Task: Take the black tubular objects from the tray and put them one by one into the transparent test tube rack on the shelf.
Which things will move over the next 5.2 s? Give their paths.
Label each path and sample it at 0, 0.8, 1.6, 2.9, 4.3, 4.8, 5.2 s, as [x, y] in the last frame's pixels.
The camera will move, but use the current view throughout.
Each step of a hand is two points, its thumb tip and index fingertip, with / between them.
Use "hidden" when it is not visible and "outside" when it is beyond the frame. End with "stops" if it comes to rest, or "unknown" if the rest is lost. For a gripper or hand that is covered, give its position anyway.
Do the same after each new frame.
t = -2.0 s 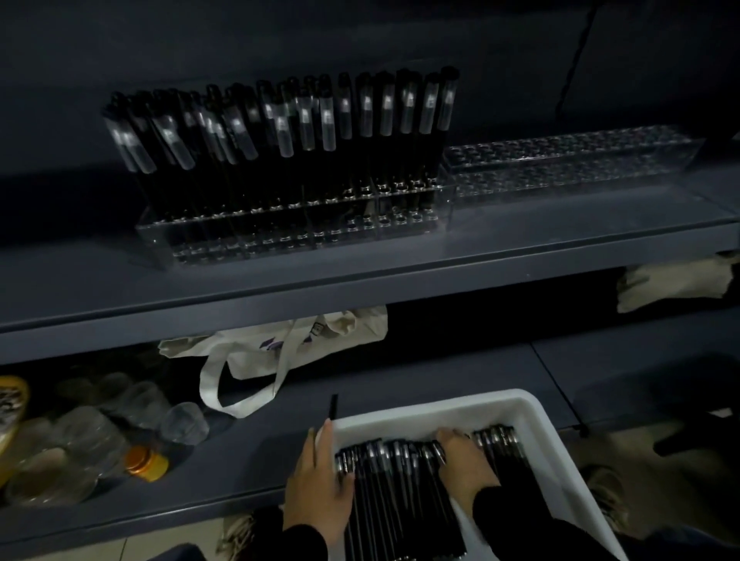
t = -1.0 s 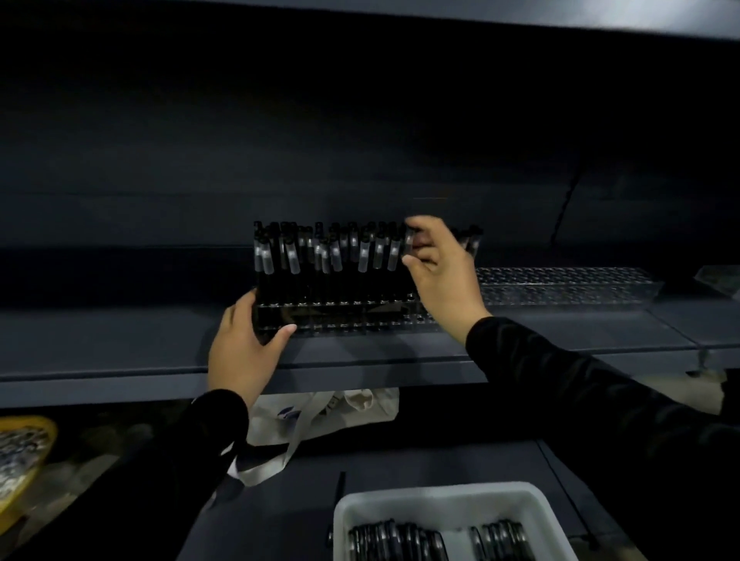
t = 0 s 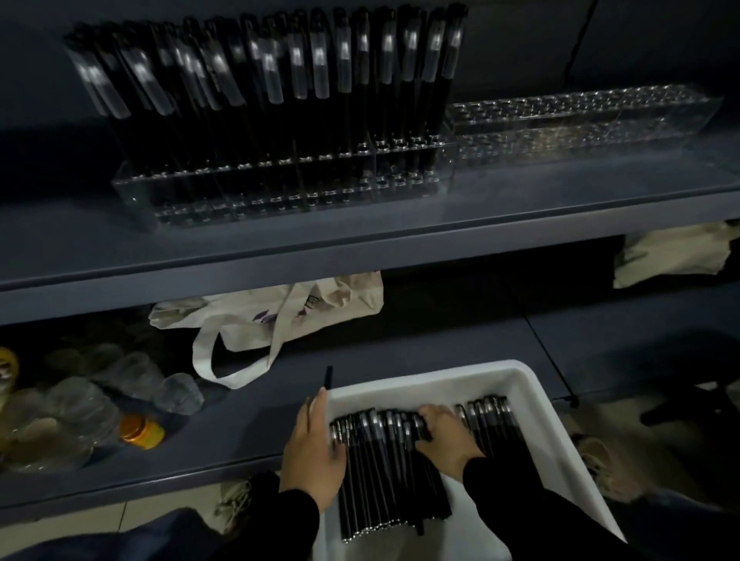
black pen: hidden [452, 204] [372, 83] [361, 103] stops
black pen: hidden hidden hidden [443, 471] [391, 103] stops
left hand: [338, 438]/[320, 381] [159, 243]/[92, 189] [207, 205]/[136, 151] [345, 425]/[310, 373] [206, 225]/[128, 173] [338, 428]/[302, 385] [336, 435]/[300, 388]
right hand: [416, 441]/[416, 412] [451, 211]/[446, 139] [372, 23]/outside [427, 443]/[418, 413] [413, 146]/[423, 52] [431, 440]/[433, 421] [420, 439]/[411, 418]

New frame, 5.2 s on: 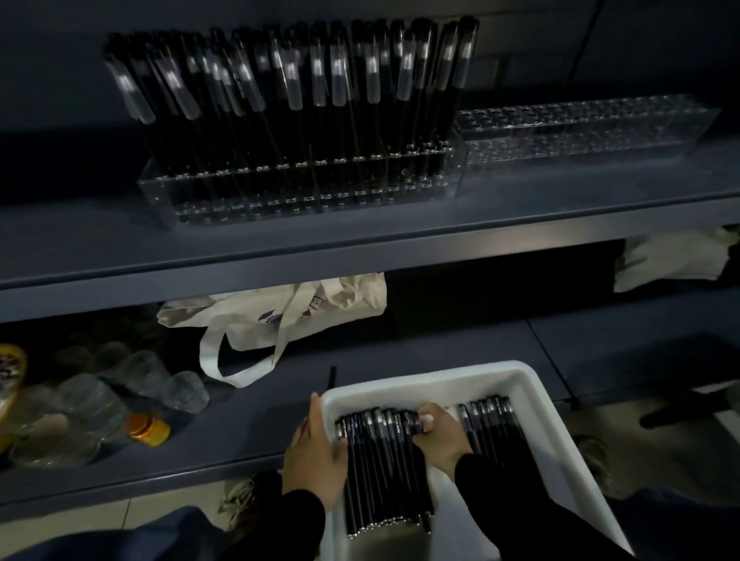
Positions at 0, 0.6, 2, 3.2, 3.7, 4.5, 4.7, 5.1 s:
black pen: [428, 445] [478, 128] [423, 103] hidden hidden hidden hidden hidden
black pen: hidden hidden [426, 448] [452, 82] [456, 81] [454, 96] stops
left hand: [342, 432]/[306, 386] [187, 248]/[105, 198] [345, 434]/[308, 389] [227, 198]/[156, 150] [226, 198]/[159, 153] [346, 419]/[311, 370] [356, 438]/[319, 385] [357, 433]/[317, 383]
right hand: [423, 437]/[415, 417] [499, 47]/outside [426, 440]/[420, 418] [441, 8]/outside [452, 2]/outside [466, 398]/[461, 394] [430, 435]/[432, 421] [428, 432]/[424, 422]

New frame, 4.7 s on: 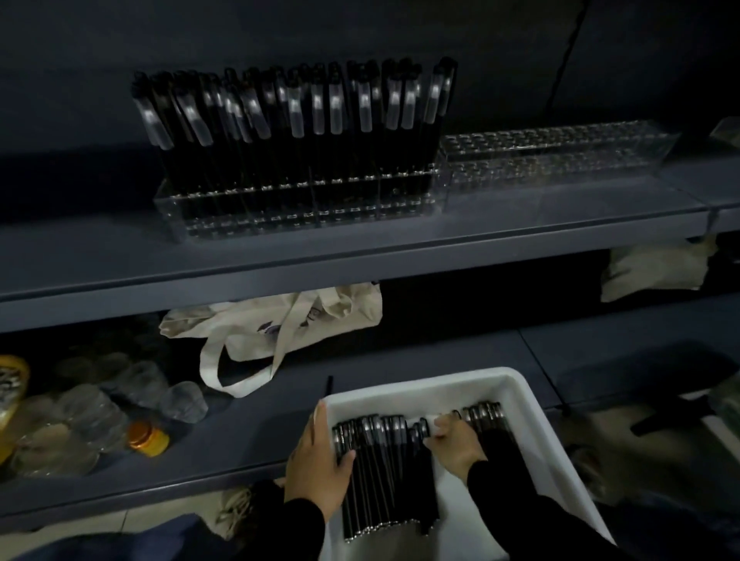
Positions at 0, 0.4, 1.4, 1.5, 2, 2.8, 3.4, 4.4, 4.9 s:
clear rack, initially empty: [557, 155] [557, 155] [557, 155] [557, 155] [557, 155] [563, 169] [458, 194] [365, 196] [365, 196]
clear rack full of black pens: [301, 205] [301, 205] [301, 205] [301, 205] [301, 205] [309, 195] [332, 185] [337, 167] [337, 167]
black pen: hidden [436, 464] [452, 82] [453, 83] [445, 119] [445, 119] [457, 112] [467, 108] [467, 108]
left hand: [353, 443]/[317, 391] [353, 438]/[315, 390] [230, 223]/[163, 173] [230, 223]/[163, 173] [229, 222]/[163, 174] [231, 215]/[169, 170] [242, 203]/[198, 154] [249, 243]/[196, 170] [285, 290]/[221, 219]
right hand: [425, 440]/[427, 427] [422, 437]/[418, 427] [442, 48]/outside [443, 47]/outside [481, 115]/[495, 31] [515, 203]/[476, 152] [391, 220]/[353, 163] [447, 330]/[443, 318] unknown

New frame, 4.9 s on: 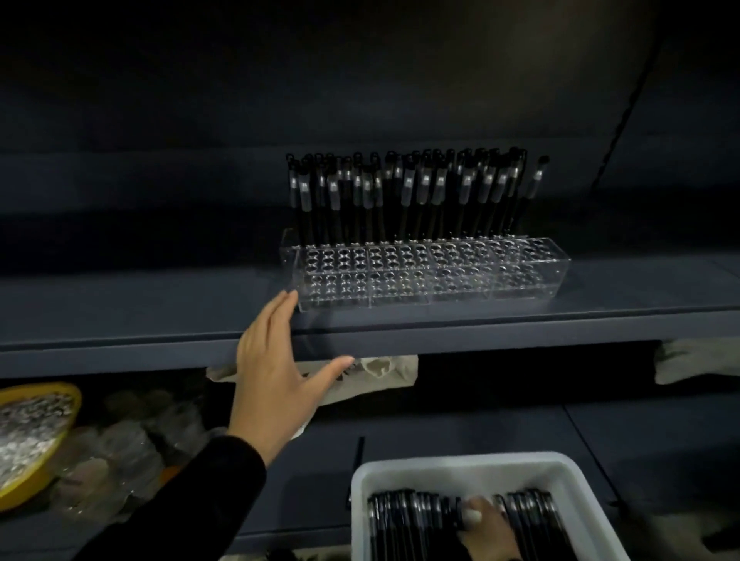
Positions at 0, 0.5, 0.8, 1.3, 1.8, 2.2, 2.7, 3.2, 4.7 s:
black pen: hidden [477, 501] [444, 233] [310, 189] [308, 221] stops
black pen: hidden hidden hidden hidden hidden hidden [472, 517] [338, 164] [321, 217]
left hand: [351, 358]/[297, 286] [348, 345]/[292, 283] [320, 299]/[265, 246] [323, 299]/[292, 247] [337, 416]/[317, 358] [372, 534]/[347, 489] [358, 460]/[339, 411] [336, 285]/[307, 247] [372, 530]/[341, 473]

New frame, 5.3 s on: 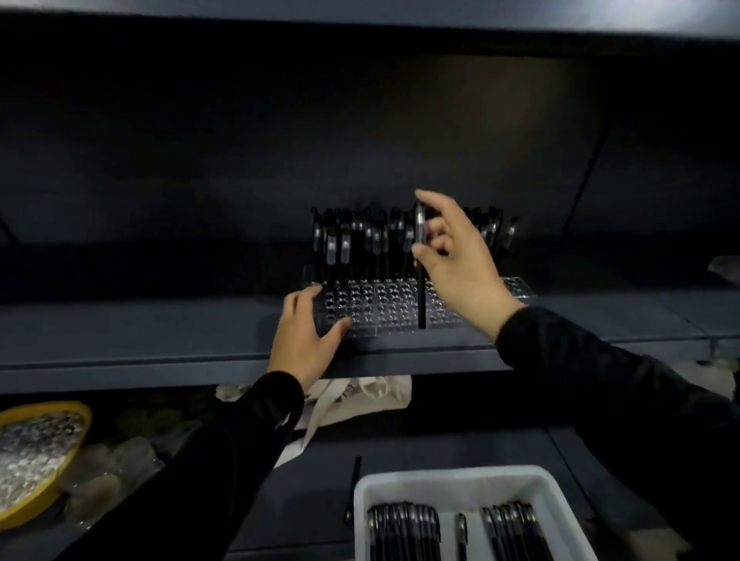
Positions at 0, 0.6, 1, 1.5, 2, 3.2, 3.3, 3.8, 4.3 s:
black pen: [421, 264] [358, 244] [356, 265] stops
black pen: [461, 540] [461, 540] [461, 540] [461, 540] outside [373, 236] [371, 246] [367, 263] [367, 263]
left hand: [346, 316]/[321, 281] [346, 320]/[320, 281] [346, 330]/[318, 285] [392, 510]/[365, 451] [386, 527]/[356, 471] [348, 320]/[322, 283] [347, 321]/[322, 283] [343, 366]/[317, 320] [378, 536]/[340, 486]
right hand: [414, 245]/[413, 191] [350, 228]/[352, 185] [375, 283]/[376, 230] [481, 519]/[479, 501] [464, 532]/[454, 517] [373, 220]/[364, 186] [371, 229]/[361, 195] [405, 291]/[394, 246] [503, 523]/[502, 532]

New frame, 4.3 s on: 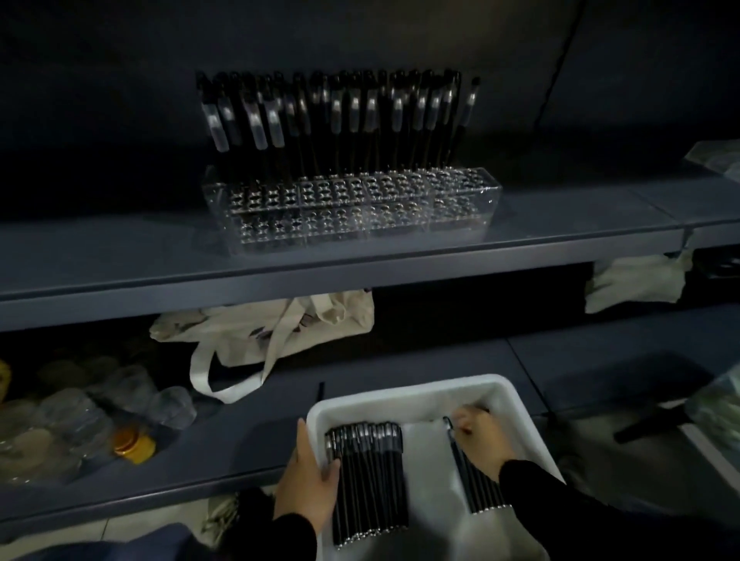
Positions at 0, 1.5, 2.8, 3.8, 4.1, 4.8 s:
black pen: hidden [303, 96] [306, 143] stops
black pen: hidden hidden hidden [455, 459] [453, 429] [345, 85]
black pen: hidden hidden [455, 453] [430, 480] stops
left hand: [335, 456]/[293, 414] [260, 228]/[222, 181] [332, 437]/[299, 399] [331, 439]/[299, 399] [326, 424]/[293, 382] [260, 241]/[229, 189]
right hand: [461, 429]/[460, 437] [293, 65]/[287, 7] [447, 441]/[449, 435] [452, 438]/[436, 419] [443, 412]/[442, 379] [326, 32]/outside

